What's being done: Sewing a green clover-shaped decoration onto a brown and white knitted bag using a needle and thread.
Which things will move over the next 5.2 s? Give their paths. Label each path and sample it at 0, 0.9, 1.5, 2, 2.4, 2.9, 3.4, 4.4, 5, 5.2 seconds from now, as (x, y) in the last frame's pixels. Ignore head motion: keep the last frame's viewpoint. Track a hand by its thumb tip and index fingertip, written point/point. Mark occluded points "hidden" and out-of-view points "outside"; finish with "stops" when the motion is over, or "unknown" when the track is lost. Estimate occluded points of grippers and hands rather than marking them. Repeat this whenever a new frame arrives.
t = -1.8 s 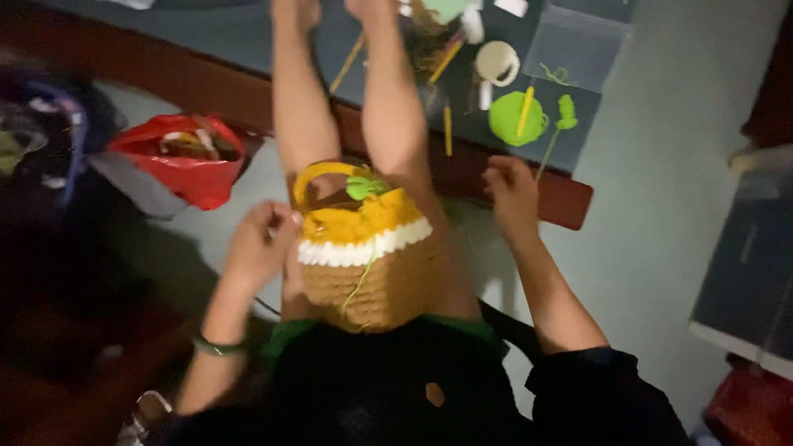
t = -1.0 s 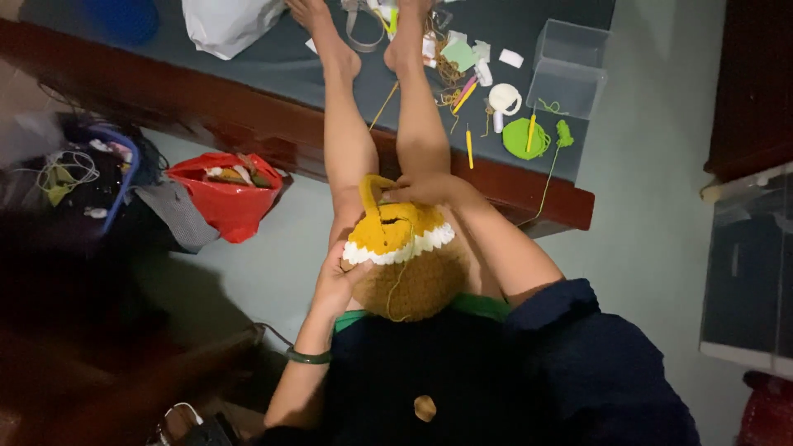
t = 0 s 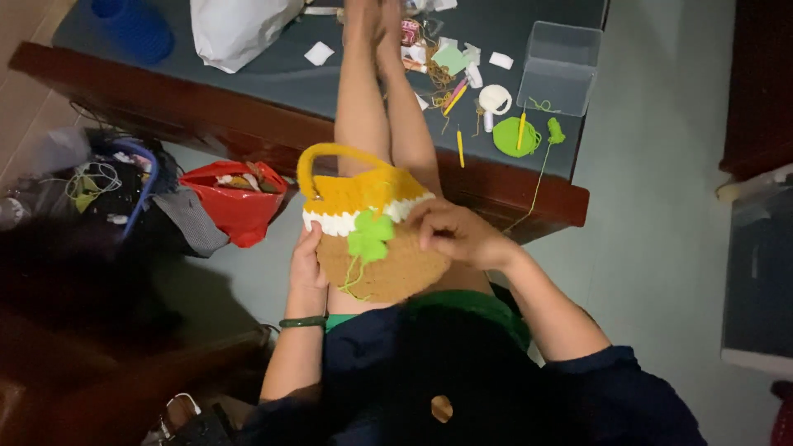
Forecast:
brown, white and yellow knitted bag: (372, 233) (373, 252) (379, 254) stops
green crocheted clover with yarn tails: (370, 235) (388, 257) (388, 284) (374, 277) (407, 257) (408, 210) (403, 192) (383, 208) (395, 212) (395, 213)
left hand: (314, 223)/(319, 208) (337, 254)/(293, 235) (401, 295)/(380, 277) (356, 278)/(366, 241) (384, 242)/(401, 222) (392, 219)/(389, 218) (361, 186)/(354, 159) (381, 213)/(378, 200) (395, 219)/(384, 225) (393, 221)/(382, 227)
right hand: (426, 246)/(425, 251) (402, 231)/(404, 233) (427, 265)/(402, 221) (591, 198)/(640, 161) (426, 260)/(401, 256) (412, 210)/(402, 191) (409, 188)/(400, 170) (399, 226)/(388, 221) (409, 239)/(411, 242) (404, 248)/(404, 249)

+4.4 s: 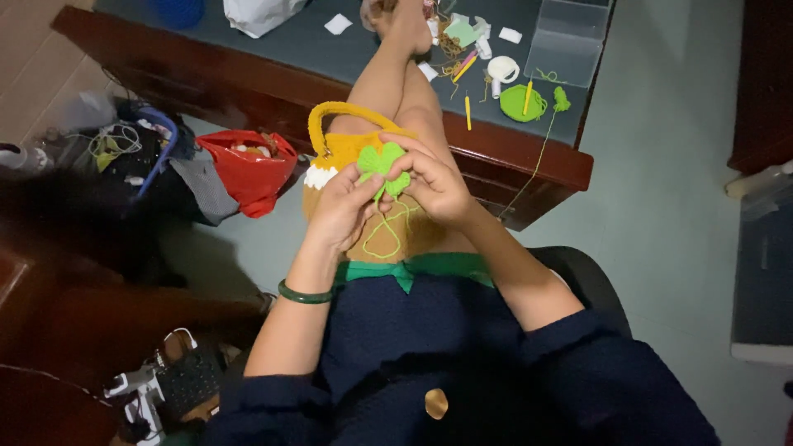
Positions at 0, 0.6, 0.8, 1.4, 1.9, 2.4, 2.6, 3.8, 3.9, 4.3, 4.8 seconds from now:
green crocheted clover with yarn tails: (383, 168) (394, 172) (394, 174) (391, 182) (389, 179) (393, 178) (390, 180) (393, 183) (393, 183) (395, 180) (398, 173)
left hand: (382, 175)/(380, 167) (393, 175)/(383, 183) (391, 179)/(381, 187) (403, 195)/(381, 188) (392, 179)/(386, 178) (392, 180)/(381, 181) (392, 179)/(379, 183) (391, 179)/(381, 169) (392, 179)/(381, 169) (396, 194)/(376, 159) (393, 190)/(366, 151)
right hand: (397, 184)/(387, 176) (406, 200)/(408, 204) (401, 209)/(401, 211) (406, 212)/(410, 214) (410, 214)/(407, 218) (392, 215)/(405, 216) (400, 211)/(406, 220) (405, 217)/(407, 227) stops

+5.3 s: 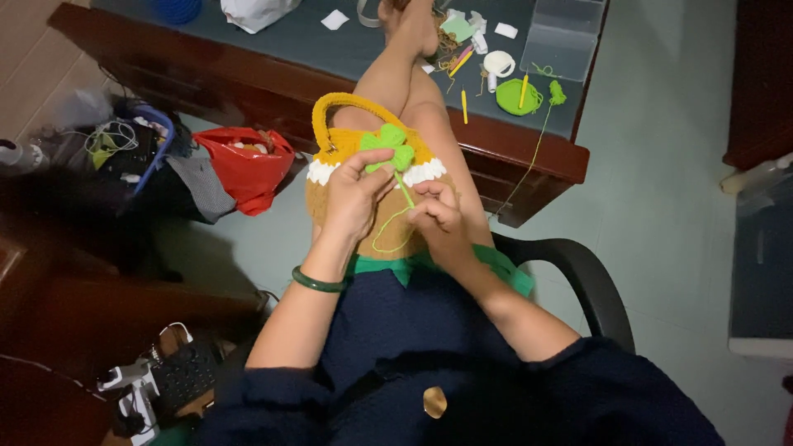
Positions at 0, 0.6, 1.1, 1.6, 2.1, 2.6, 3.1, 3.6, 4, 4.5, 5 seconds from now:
right hand: (409, 213)/(410, 220) (427, 288)/(418, 282) (439, 211)/(439, 206) (398, 196)/(413, 198) (400, 220)/(415, 223) (414, 252)/(429, 252) (410, 205)/(420, 180) (421, 206)/(424, 213) (429, 238)/(434, 242) (435, 247)/(442, 249) (432, 216)/(441, 228)

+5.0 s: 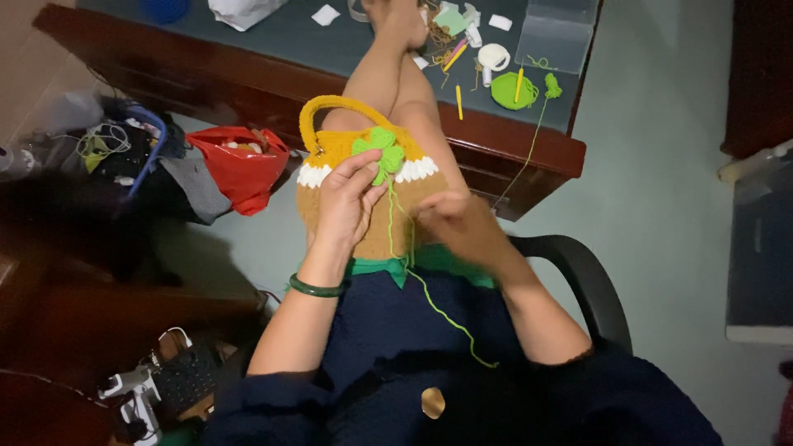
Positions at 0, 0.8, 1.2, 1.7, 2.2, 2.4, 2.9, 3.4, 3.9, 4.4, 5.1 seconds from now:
green crocheted clover with yarn tails: (378, 154) (386, 160) (339, 248) (349, 198) (348, 125) (333, 143) (333, 159) (334, 163) stops
yellow-handled crochet hook: (518, 84) (518, 84) outside outside outside (294, 8) (285, 26) (305, 64) (314, 77) (317, 78) hidden
left hand: (374, 169)/(374, 154) (374, 172)/(380, 167) (329, 260)/(331, 257) (336, 213)/(344, 204) (342, 144)/(343, 127) (332, 157)/(332, 139) (313, 167)/(319, 152) (313, 168)/(321, 154) (314, 174)/(321, 160) (316, 183)/(323, 168) (327, 185)/(329, 168)
right hand: (424, 217)/(433, 228) (494, 126)/(501, 136) (520, 112)/(526, 108) (514, 97)/(516, 90) (374, 122)/(372, 110) (353, 155)/(337, 134) (363, 163)/(355, 153) (360, 166)/(360, 166) (359, 156)/(354, 165) (353, 166)/(347, 162) (361, 172)/(347, 166)

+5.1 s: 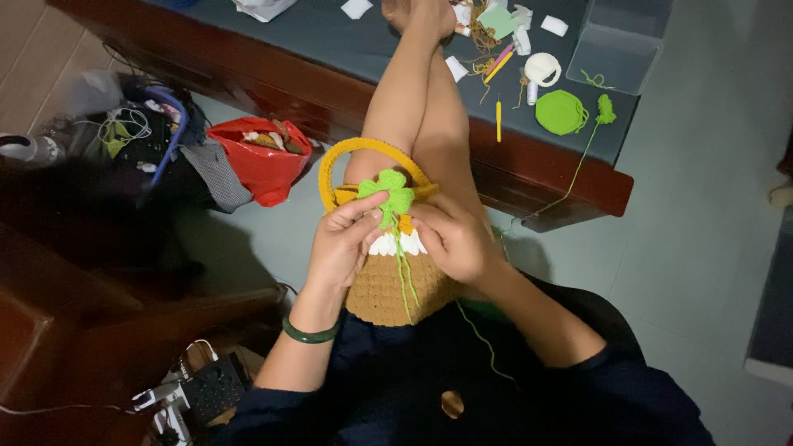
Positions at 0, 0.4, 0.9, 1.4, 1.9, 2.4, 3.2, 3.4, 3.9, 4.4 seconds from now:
left hand: (377, 216)/(379, 196) (385, 217)/(382, 195) (389, 216)/(389, 198) (389, 219)/(390, 204) (391, 215)/(385, 192) (408, 232)/(381, 211) (387, 216)/(385, 208) (387, 221)/(385, 212) (393, 225)/(387, 214) (393, 224)/(385, 210)
right hand: (417, 221)/(403, 214) (417, 224)/(404, 214) (423, 220)/(404, 207) (417, 223)/(401, 208) (410, 221)/(398, 209) (411, 225)/(390, 206) (416, 220)/(390, 199) stops

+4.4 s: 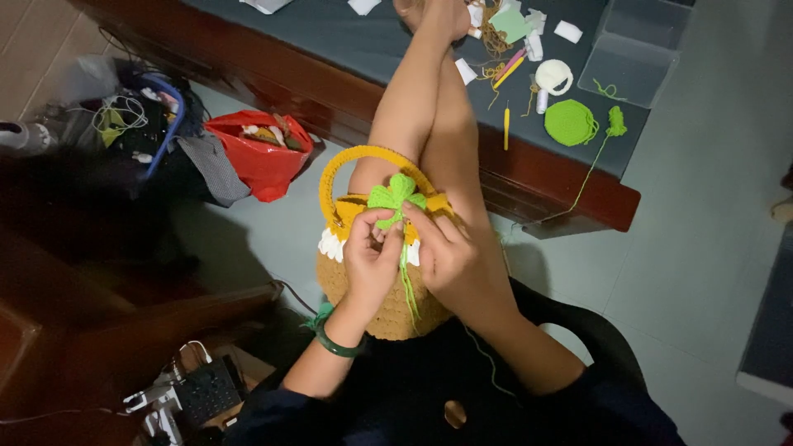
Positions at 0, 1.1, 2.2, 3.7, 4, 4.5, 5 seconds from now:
green crocheted clover with yarn tails: (396, 201) (396, 197) (400, 195) (401, 196) (401, 194) (405, 193) (412, 189)
left hand: (400, 229)/(392, 215) (395, 228)/(387, 209) (402, 223)/(399, 215) (404, 233)/(396, 212) (403, 231)/(397, 211) (400, 229)/(394, 212) (417, 213)/(402, 184)
right hand: (423, 229)/(396, 206) (422, 233)/(397, 211) (429, 226)/(409, 198) (427, 224)/(419, 197) (427, 225)/(421, 195) (422, 220)/(403, 197) (427, 217)/(414, 194)

